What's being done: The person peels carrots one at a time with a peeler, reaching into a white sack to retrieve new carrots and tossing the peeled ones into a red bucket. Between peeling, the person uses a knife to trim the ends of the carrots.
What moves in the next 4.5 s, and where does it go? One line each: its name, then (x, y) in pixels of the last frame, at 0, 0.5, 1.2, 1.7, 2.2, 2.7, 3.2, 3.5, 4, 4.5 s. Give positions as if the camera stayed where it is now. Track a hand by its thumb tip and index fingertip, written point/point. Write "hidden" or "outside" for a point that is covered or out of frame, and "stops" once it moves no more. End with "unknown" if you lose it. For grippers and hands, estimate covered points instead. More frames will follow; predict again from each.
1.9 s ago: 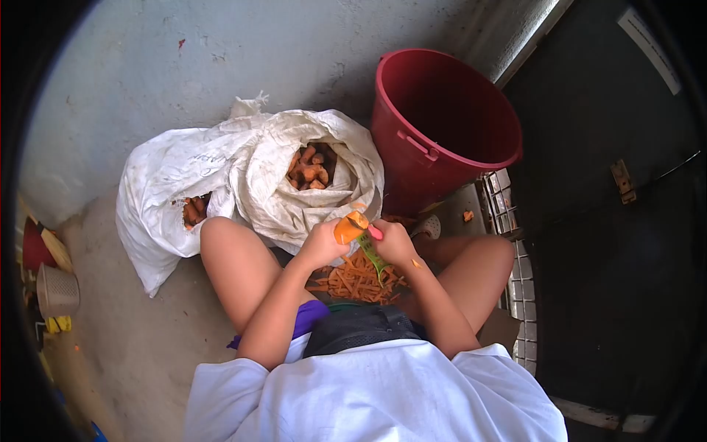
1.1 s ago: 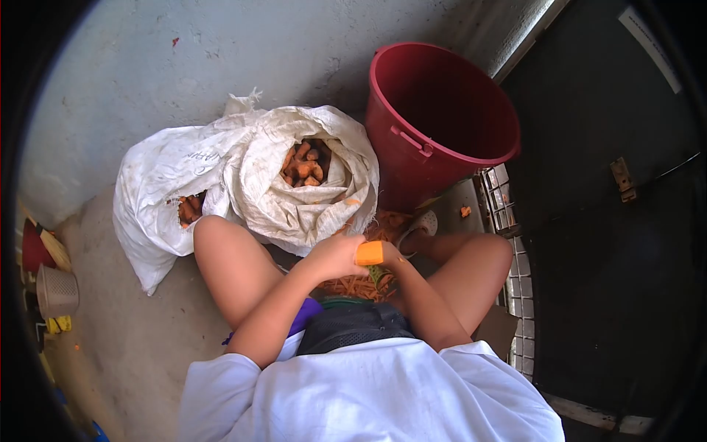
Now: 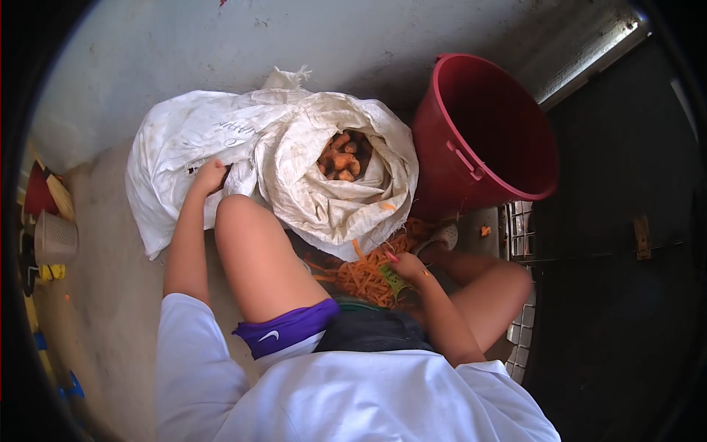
stubby carrot: hidden hidden hidden hidden hidden (293, 175) (417, 252) (412, 260) (401, 251) (399, 247)
green grater-peeler: (393, 278) (388, 271) (392, 273) (395, 279) (392, 277) (412, 251) (438, 231) (426, 233) (417, 228) (457, 212)
red-handled knife: (390, 256) (385, 248) (387, 252) (389, 256) (387, 256) (423, 218) (473, 211) (457, 214) (454, 212) (491, 210)
white sack with torn opening: (192, 158) (196, 143) (190, 155) (195, 156) stops
left hand: (222, 170)/(221, 170) (202, 127)/(195, 116) (197, 214)/(192, 201) (203, 187)/(202, 193) (208, 188)/(204, 184) (281, 154)/(307, 167) (417, 226)/(435, 233) (410, 234)/(428, 247) (398, 222)/(414, 230) (400, 225)/(413, 240)
right hand: (390, 265)/(395, 265) (384, 258)/(390, 259) (381, 262)/(386, 262) (385, 265)/(392, 265) (385, 265)/(392, 265) (409, 223)/(406, 224) (461, 202)/(451, 209) (451, 210)/(444, 218) (443, 204)/(433, 209) (480, 201)/(472, 203)

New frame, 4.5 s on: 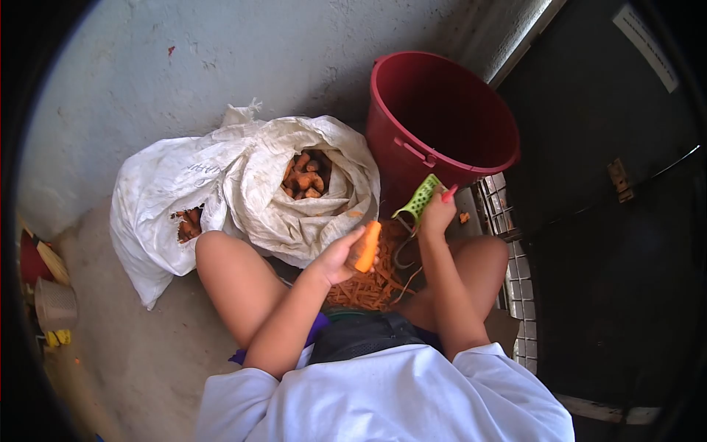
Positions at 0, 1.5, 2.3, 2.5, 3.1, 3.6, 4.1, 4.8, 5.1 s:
green grater-peeler: (418, 202) (382, 208) (381, 211) (365, 225) (367, 215) (368, 227) (369, 224) (396, 206) (377, 219)
red-handled knife: (451, 192) (411, 193) (414, 194) (391, 204) (392, 195) (394, 207) (399, 202) (428, 192) (404, 202)
left hand: (361, 226)/(377, 238) (361, 231)/(377, 242) (356, 224)/(371, 232) (355, 221)/(370, 225) (363, 229)/(378, 242) (357, 223)/(374, 227) (361, 223)/(377, 227) (359, 231)/(374, 238) (364, 237)/(380, 243)
right hand: (437, 186)/(430, 190) (402, 190)/(398, 195) (403, 187)/(396, 195) (383, 199)/(381, 207) (386, 191)/(387, 193) (385, 202)/(382, 207) (388, 197)/(382, 204) (416, 185)/(411, 195) (395, 198)/(394, 202)

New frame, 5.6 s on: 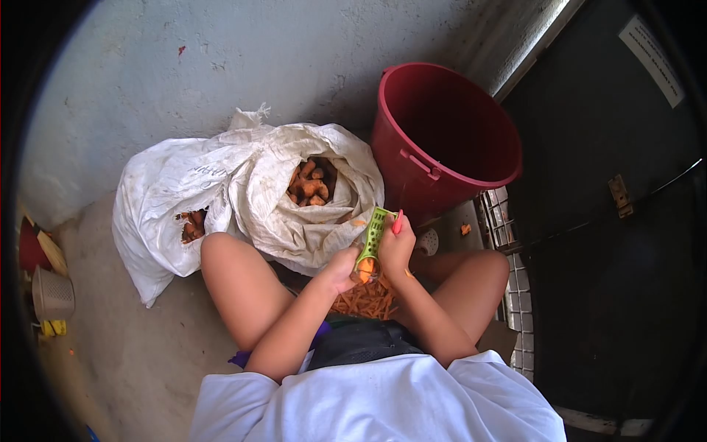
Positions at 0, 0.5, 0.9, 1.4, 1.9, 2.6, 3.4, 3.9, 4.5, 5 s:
stubby carrot: (366, 266) (365, 269) (363, 261) (363, 262) (353, 256) (369, 257) (373, 245) (362, 243) (396, 275) (440, 147)
green grater-peeler: (372, 240) (372, 244) (396, 223) (372, 238) (409, 225) (390, 277) (391, 268) (382, 278) (382, 283) (381, 286)
red-handled knife: (398, 221) (401, 223) (426, 210) (400, 219) (434, 210) (388, 249) (404, 232) (380, 252) (394, 247) (374, 262)
left hand: (363, 242)/(377, 247) (364, 239)/(378, 247) (363, 239)/(378, 246) (357, 235)/(373, 239) (355, 240)/(365, 250) (372, 270)/(377, 251) (372, 263)/(366, 239) (364, 254)/(358, 240) (403, 292)/(404, 278) (413, 149)/(441, 119)
right hand: (390, 217)/(389, 221) (390, 220)/(386, 229) (414, 206)/(410, 210) (390, 213)/(383, 220) (422, 207)/(419, 212) (383, 257)/(387, 256) (389, 239)/(382, 242) (381, 260)/(382, 255) (391, 255)/(393, 256) (374, 270)/(380, 270)

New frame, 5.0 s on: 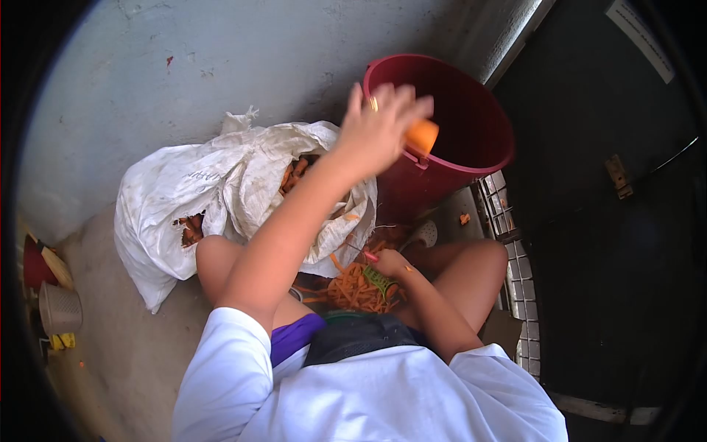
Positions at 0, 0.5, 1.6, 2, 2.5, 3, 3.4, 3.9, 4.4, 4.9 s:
long knobbly carrot: hidden hidden hidden hidden hidden hidden hidden (215, 210) (353, 232) (344, 234)
green grater-peeler: (378, 280) (385, 279) (376, 273) (378, 276) (384, 278) (385, 278) (387, 276) (383, 268) (406, 242) (370, 280)
red-handled knife: (369, 255) (375, 255) (368, 251) (370, 256) (377, 257) (380, 257) (381, 253) (378, 243) (428, 220) (364, 252)
left hand: (393, 139)/(418, 106) (210, 196)/(212, 199) (182, 256)/(179, 247) (199, 237)/(195, 235) (204, 222)/(204, 215) (209, 234)/(206, 225) (196, 234)/(185, 236) (187, 224)/(207, 204) (331, 229)/(356, 230) (344, 250)/(340, 234)
right hand: (370, 264)/(376, 264) (375, 261)/(383, 263) (366, 259)/(373, 258) (368, 264)/(373, 262) (374, 265)/(381, 264) (376, 265)/(383, 263) (379, 262)/(386, 261) (374, 253)/(380, 251) (413, 218)/(409, 223) (370, 261)/(373, 259)

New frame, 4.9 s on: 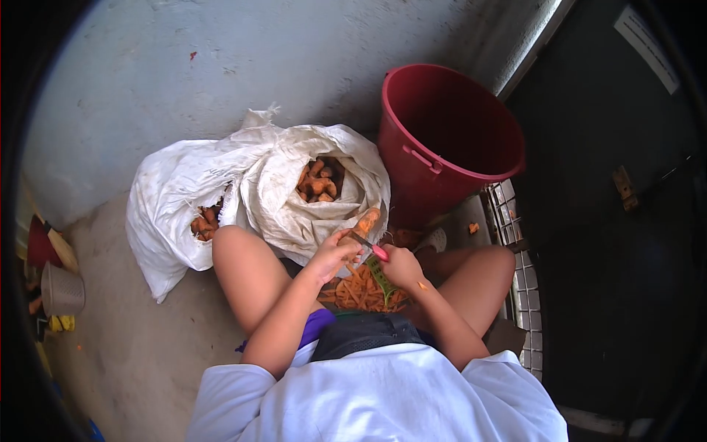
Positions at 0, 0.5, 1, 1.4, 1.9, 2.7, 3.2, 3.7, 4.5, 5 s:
long knobbly carrot: (359, 231) (370, 241) (377, 246) (371, 237) (375, 246) (366, 236) (379, 244) (370, 236) (364, 236) (361, 235)
green grater-peeler: (381, 277) (391, 272) (405, 272) (388, 280) (392, 273) (381, 281) (402, 271) (385, 278) stops
red-handled knife: (377, 250) (389, 246) (411, 249) (381, 252) (395, 247) (375, 254) (406, 248) (382, 250) (377, 252) (374, 253)
left hand: (359, 246)/(354, 231) (372, 259)/(371, 243) (376, 263)/(373, 246) (373, 256)/(370, 245) (374, 262)/(376, 251) (367, 254)/(364, 245) (377, 265)/(377, 242) (368, 257)/(357, 231) (367, 254)/(358, 237) (364, 252)/(360, 238)
right hand: (382, 258)/(384, 257) (396, 254)/(396, 253) (412, 254)/(413, 259) (389, 261)/(389, 261) (400, 255)/(403, 258) (382, 262)/(382, 261) (408, 256)/(411, 258) (378, 259)/(373, 235) (379, 262)/(369, 238) (380, 263)/(376, 258)

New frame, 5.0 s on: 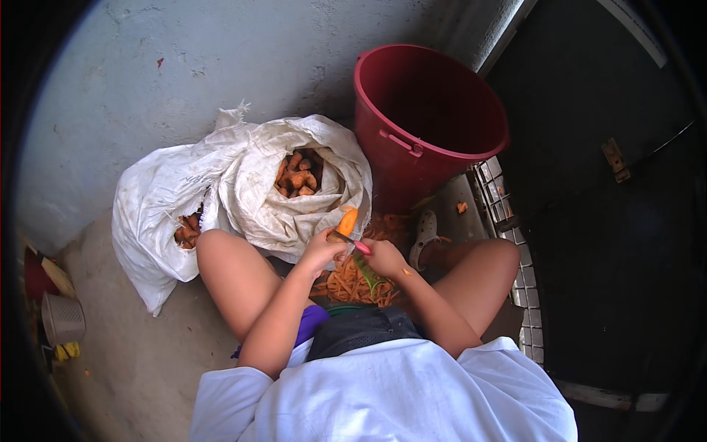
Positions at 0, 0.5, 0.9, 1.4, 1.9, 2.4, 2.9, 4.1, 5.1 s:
long knobbly carrot: (344, 228) (353, 236) (343, 229) (343, 229) (351, 233) (345, 229) (342, 227) (359, 250) (353, 255)
green grater-peeler: (369, 272) (378, 267) (376, 265) (368, 274) (391, 270) (371, 273) (384, 264) (375, 220) (357, 232)
red-handled knife: (359, 245) (378, 241) (378, 237) (358, 247) (390, 244) (360, 243) (388, 233) (403, 206) (380, 208)
left hand: (348, 246)/(343, 231) (353, 255)/(354, 242) (348, 249)/(344, 230) (346, 245)/(344, 232) (351, 252)/(352, 234) (346, 243)/(346, 237) (341, 240)/(344, 232) (352, 235)/(369, 239) (350, 236)/(366, 242)
right hand: (366, 256)/(361, 250) (381, 248)/(379, 247) (376, 246)/(374, 242) (366, 256)/(360, 250) (388, 249)/(392, 250) (367, 252)/(363, 246) (385, 236)/(389, 239) (393, 203)/(393, 199) (374, 208)/(374, 204)

